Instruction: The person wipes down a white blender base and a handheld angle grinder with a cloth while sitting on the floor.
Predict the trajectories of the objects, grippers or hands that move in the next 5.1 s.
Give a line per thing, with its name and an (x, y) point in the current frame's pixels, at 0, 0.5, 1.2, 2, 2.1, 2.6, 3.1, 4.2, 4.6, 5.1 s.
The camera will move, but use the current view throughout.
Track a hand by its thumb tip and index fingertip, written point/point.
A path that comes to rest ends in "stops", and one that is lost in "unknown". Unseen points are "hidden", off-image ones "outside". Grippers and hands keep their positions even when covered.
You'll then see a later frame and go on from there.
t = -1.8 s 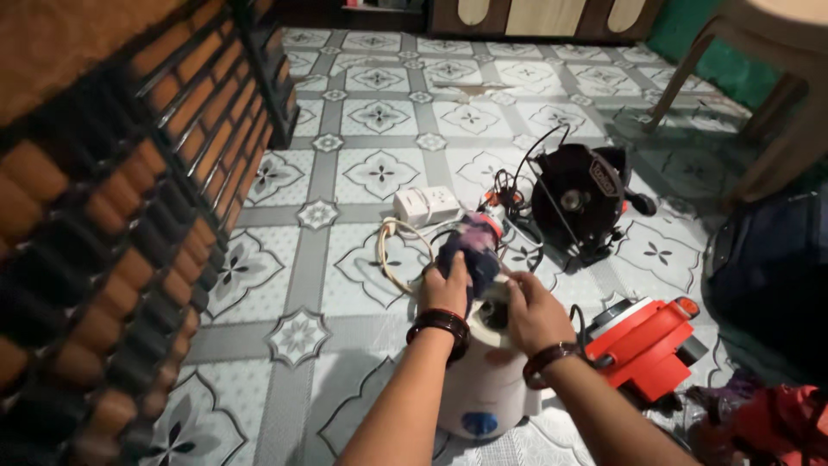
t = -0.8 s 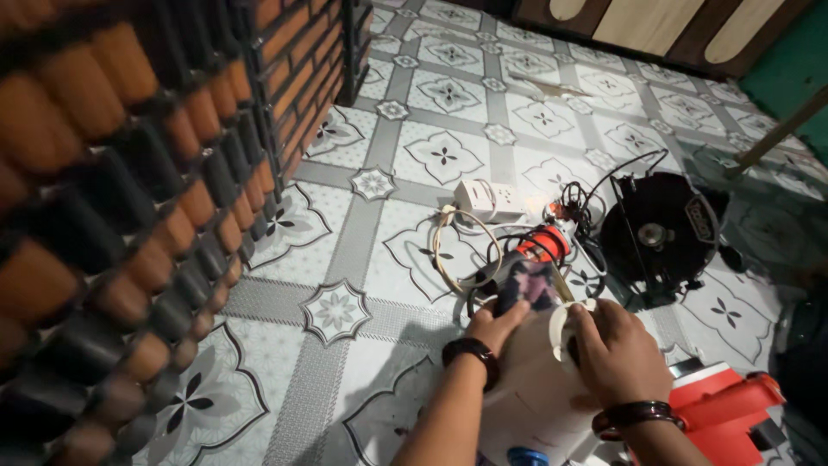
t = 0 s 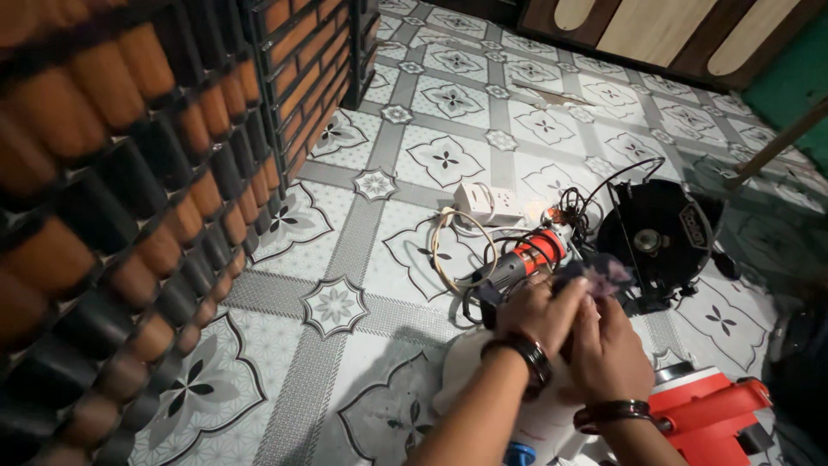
white blender base: (524, 395) (528, 388) (503, 389) (524, 389) (525, 386) (502, 390) (518, 383) (509, 369) (540, 356) (527, 354)
dark patterned cloth: (589, 278) (517, 301) (538, 294) (478, 305) (475, 312) (568, 288) (454, 322) (599, 286) (583, 334) (571, 372)
left hand: (580, 287)/(567, 289) (503, 305)/(493, 315) (587, 299)/(559, 282) (482, 322)/(483, 315) (471, 331)/(470, 326) (576, 295)/(569, 281) (464, 329)/(456, 325) (624, 286)/(583, 266) (676, 339)/(662, 244) (642, 339)/(605, 295)
right hand: (587, 302)/(593, 304) (575, 313)/(595, 298) (587, 303)/(594, 301) (581, 314)/(595, 296) (583, 313)/(595, 296) (593, 306)/(609, 301) (585, 306)/(590, 294) (584, 301)/(585, 283) (567, 302)/(542, 296) (563, 351)/(546, 346)

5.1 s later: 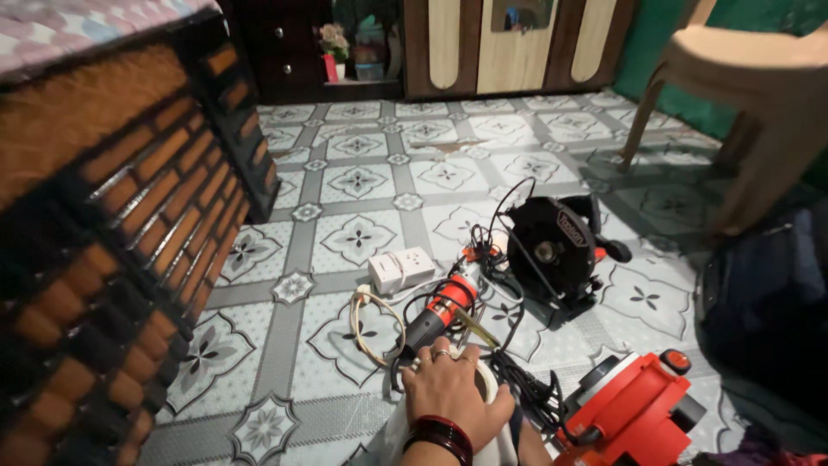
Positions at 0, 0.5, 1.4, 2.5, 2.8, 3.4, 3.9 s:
white blender base: (459, 421) (445, 408) (261, 420) (241, 433) stops
dark patterned cloth: (516, 421) (500, 413) (412, 387) (469, 394) (492, 391) (488, 388) (488, 372)
red and grey angle grinder: (446, 300) (446, 300) (446, 300) (446, 300) (446, 300) (442, 307) (447, 322)
left hand: (506, 390)/(470, 351) (478, 444)/(458, 357) (238, 447)/(218, 372) (443, 342)/(457, 310) (478, 339)/(480, 333) (428, 344)/(413, 304) (437, 374)/(417, 342)
right hand: (500, 402)/(488, 400) (496, 389)/(488, 386) (427, 382)/(423, 396) (475, 398)/(502, 368) (476, 403)/(521, 363) (492, 405)/(500, 368) (485, 381)/(495, 351)

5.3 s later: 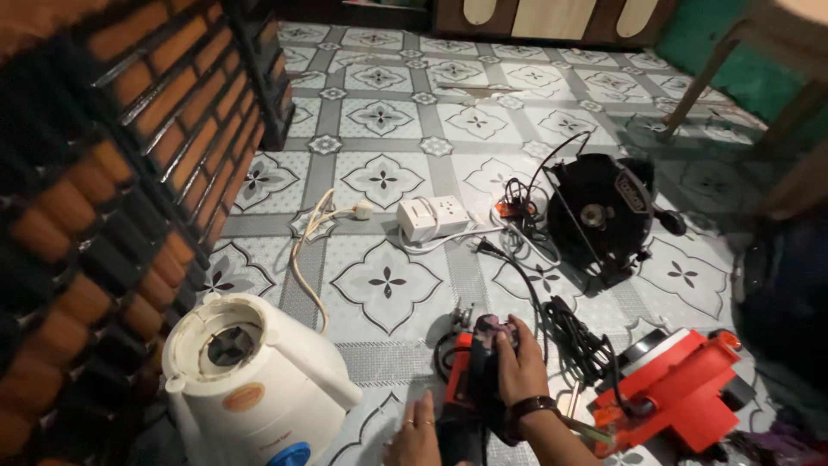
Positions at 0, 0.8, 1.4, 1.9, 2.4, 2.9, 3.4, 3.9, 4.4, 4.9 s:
dark patterned cloth: (490, 360) (502, 353) (503, 309) (479, 374) (467, 401) (559, 369) (469, 344) (460, 364) (518, 349) (469, 351)
red and grey angle grinder: (463, 375) (477, 376) (498, 340) (481, 352) (465, 358) (460, 361) (462, 368) (480, 368) (489, 367) (477, 368)
left hand: (458, 445)/(425, 389) (448, 388)/(432, 381) (487, 373)/(456, 349) (471, 434)/(444, 370) (471, 430)/(451, 346) (471, 415)/(450, 350) (498, 418)/(464, 349) (492, 384)/(473, 359) (501, 437)/(460, 359) (493, 400)/(461, 360)
right hand: (502, 335)/(514, 318) (473, 310)/(480, 318) (480, 311)/(508, 268) (430, 387)/(487, 314) (432, 409)/(486, 329) (588, 340)/(600, 315) (464, 359)/(481, 309) (455, 386)/(481, 335) (516, 310)/(512, 299) (455, 356)/(502, 314)

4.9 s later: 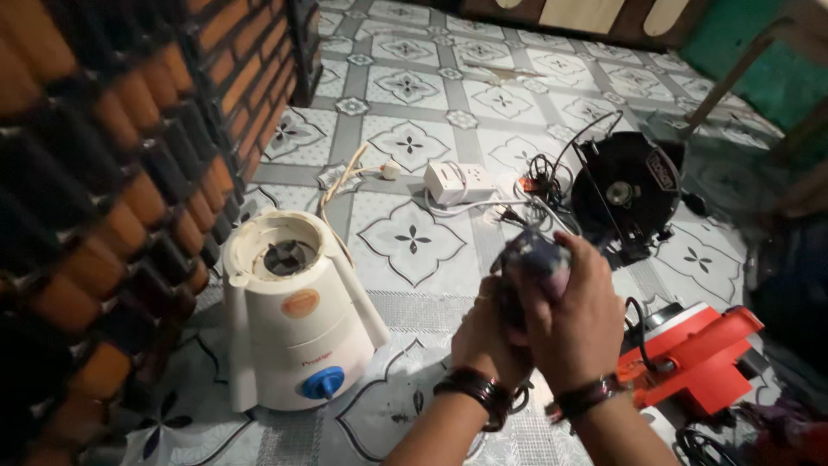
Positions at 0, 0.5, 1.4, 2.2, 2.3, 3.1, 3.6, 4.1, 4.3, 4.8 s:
dark patterned cloth: (533, 269) (577, 290) (599, 306) (573, 324) (573, 327) (573, 334) (604, 339) (564, 297) (566, 304) (558, 314)
red and grey angle grinder: (517, 304) (534, 290) (550, 289) (532, 286) (526, 283) (537, 291) (536, 292) (532, 307) (536, 310) (532, 282)
left hand: (541, 323)/(509, 292) (544, 345)/(503, 283) (542, 335)/(516, 287) (528, 337)/(498, 282) (530, 347)/(494, 282) (529, 344)/(507, 290) (541, 329)/(513, 291) (546, 323)/(524, 314) (548, 333)/(520, 305) (547, 340)/(511, 286)
right hand: (520, 272)/(566, 237) (585, 268)/(581, 245) (595, 296)/(594, 284) (554, 319)/(558, 278) (565, 310)/(560, 271) (585, 296)/(574, 285) (654, 286)/(656, 254) (531, 302)/(631, 254) (532, 321)/(618, 268) (561, 342)/(576, 261)

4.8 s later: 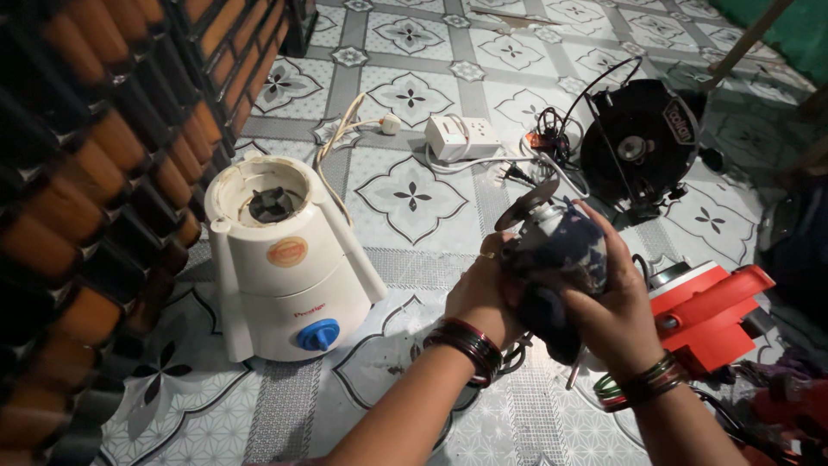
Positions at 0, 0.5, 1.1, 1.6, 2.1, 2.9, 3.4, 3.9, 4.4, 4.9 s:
dark patterned cloth: (559, 265) (571, 273) (587, 278) (531, 248) (539, 266) (561, 230) (593, 269) (580, 298) (498, 323) (536, 269)
red and grey angle grinder: (533, 233) (527, 245) (534, 250) (512, 267) (537, 232) (525, 262) (544, 256) (507, 238) (474, 230) (493, 233)
left hand: (547, 292)/(511, 238) (534, 309)/(510, 242) (541, 306)/(516, 241) (543, 300)/(545, 265) (542, 291)/(528, 245) (550, 306)/(512, 240) (552, 308)/(510, 254) (543, 289)/(479, 224) (510, 253)/(469, 221) (521, 272)/(510, 233)
right hand: (561, 294)/(581, 209) (578, 296)/(572, 215) (588, 256)/(582, 202) (522, 240)/(576, 182) (531, 274)/(604, 213) (576, 223)/(578, 202) (606, 267)/(602, 252) (625, 266)/(600, 263) (520, 293)/(505, 296) (547, 242)/(524, 240)

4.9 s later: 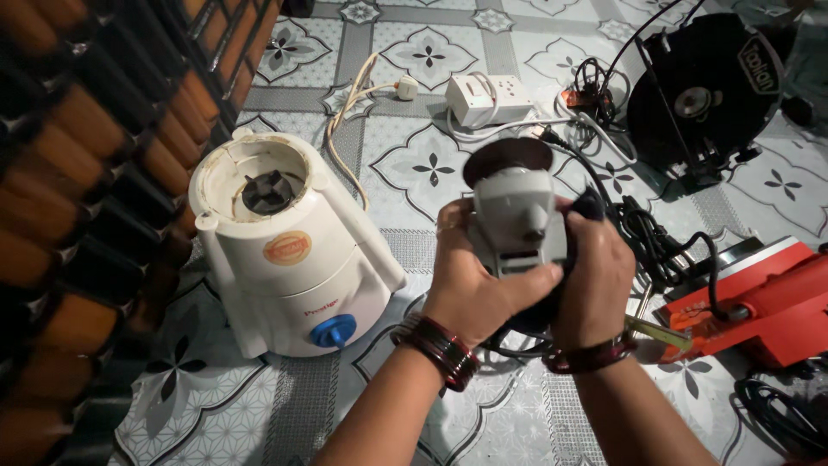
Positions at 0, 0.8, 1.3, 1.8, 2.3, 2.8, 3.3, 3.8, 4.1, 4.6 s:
dark patterned cloth: (569, 259) (604, 258) (541, 341) (578, 334) (540, 350) (540, 342) (540, 332) (550, 325) (556, 320) (566, 311)
red and grey angle grinder: (517, 223) (535, 230) (527, 234) (559, 261) (553, 258) (557, 265) (536, 238) (561, 270) (574, 276) (525, 237)
left hand: (555, 272)/(539, 221) (572, 274)/(514, 216) (557, 275)/(495, 208) (582, 322)/(526, 215) (599, 316)/(529, 218) (582, 323)/(531, 227) (585, 281)/(506, 205) (590, 330)/(547, 230) (600, 329)/(555, 226) (579, 258)/(509, 211)
right hand: (584, 228)/(554, 224) (632, 213)/(600, 206) (563, 302)/(552, 309) (609, 236)/(570, 229) (578, 269)/(553, 269) (566, 245)/(529, 253) (592, 276)/(559, 276) (545, 218)/(510, 233) (562, 244)/(529, 252) (549, 313)/(537, 295)

